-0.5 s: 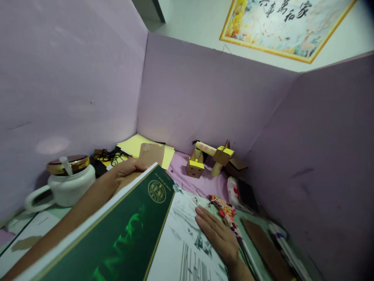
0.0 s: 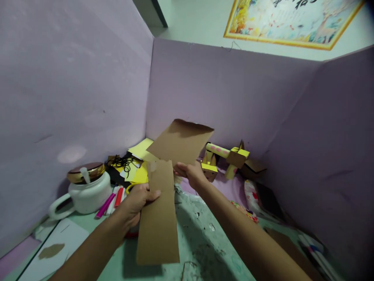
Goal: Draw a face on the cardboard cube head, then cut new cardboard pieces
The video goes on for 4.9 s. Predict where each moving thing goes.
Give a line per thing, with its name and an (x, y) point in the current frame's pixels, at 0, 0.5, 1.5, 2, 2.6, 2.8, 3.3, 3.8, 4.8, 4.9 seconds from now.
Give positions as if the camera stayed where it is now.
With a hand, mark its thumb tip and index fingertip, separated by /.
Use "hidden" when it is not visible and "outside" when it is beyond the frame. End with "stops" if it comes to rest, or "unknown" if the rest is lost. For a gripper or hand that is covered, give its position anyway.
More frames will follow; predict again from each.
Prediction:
scissors with red and yellow handles: (132, 190) (132, 190) (143, 198) (144, 197) (162, 197) (164, 208) (180, 198) (187, 221) (154, 197) (155, 197)
large brown cardboard sheet: (181, 142) (154, 154) stops
narrow brown cardboard strip with white back: hidden hidden (226, 224) (225, 224) (232, 220) (240, 216) (266, 211) (293, 212) (232, 225) (227, 228)
right hand: (177, 158)/(177, 156) (182, 174)/(178, 183) (232, 217)/(225, 212) (227, 224)/(228, 208) (233, 222)/(234, 209) (240, 219)/(240, 210) (270, 209)/(264, 205) (288, 214)/(285, 206) (240, 225)/(227, 214) (236, 228)/(222, 218)

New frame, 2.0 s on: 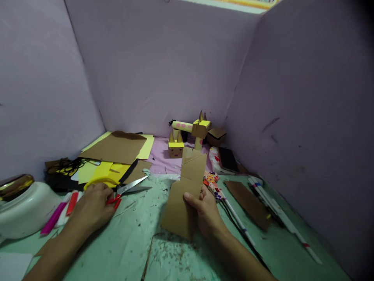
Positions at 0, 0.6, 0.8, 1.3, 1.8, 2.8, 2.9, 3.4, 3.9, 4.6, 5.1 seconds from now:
scissors with red and yellow handles: (116, 194) (130, 188) (133, 199) (152, 183) (161, 201) (126, 190) stops
narrow brown cardboard strip with white back: (185, 194) (190, 188) (195, 182) (215, 171) (233, 166) (185, 193) (181, 197) (165, 213) (168, 219) (175, 230) (176, 228)
left hand: (109, 202)/(112, 204) (126, 194)/(133, 188) (138, 212)/(141, 201) (162, 189)/(159, 177) (167, 209)/(172, 188) (133, 192)/(134, 183) unknown
right hand: (183, 193)/(189, 178) (188, 190)/(193, 178) (192, 186)/(197, 177) (216, 169)/(216, 166) (226, 169)/(229, 162) (189, 191)/(183, 185) (186, 195)/(178, 190) (187, 190)/(183, 194) (186, 213)/(179, 207) (189, 251)/(173, 240) (194, 258)/(177, 238)

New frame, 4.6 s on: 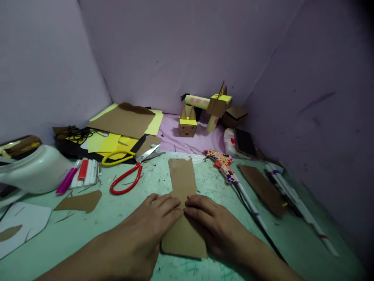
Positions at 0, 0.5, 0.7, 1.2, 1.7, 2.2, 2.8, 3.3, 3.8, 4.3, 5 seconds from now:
narrow brown cardboard strip with white back: (183, 205) (185, 203) (184, 199) (182, 183) (181, 183) (181, 181) (191, 185) (195, 165) (174, 212) (180, 220) (180, 198)
left hand: (155, 240)/(186, 213) (157, 240)/(184, 215) (161, 222)/(183, 212) (175, 196)/(168, 202) (178, 197)/(162, 208) (171, 174)/(165, 181) (171, 184)/(165, 176) (154, 171)/(154, 157) (167, 236)/(186, 220) (159, 239)/(183, 224) (182, 210)/(175, 221)
right hand: (197, 225)/(181, 213) (201, 231)/(184, 212) (200, 225)/(184, 210) (187, 192)/(192, 198) (187, 189)/(196, 197) (191, 192)/(198, 195) (203, 153)/(210, 143) (219, 164)/(229, 162) (217, 231)/(212, 221) (198, 230)/(185, 226) (199, 196)/(188, 182)

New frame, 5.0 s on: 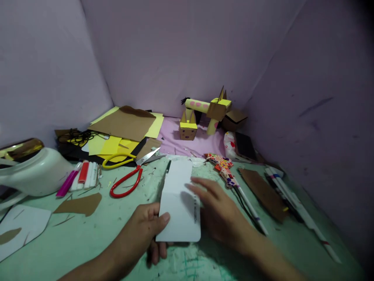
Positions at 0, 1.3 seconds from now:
narrow brown cardboard strip with white back: (180, 201) (182, 186)
left hand: (182, 214)/(175, 225) (170, 199)/(166, 206)
right hand: (199, 200)/(188, 186) (187, 197)/(191, 202)

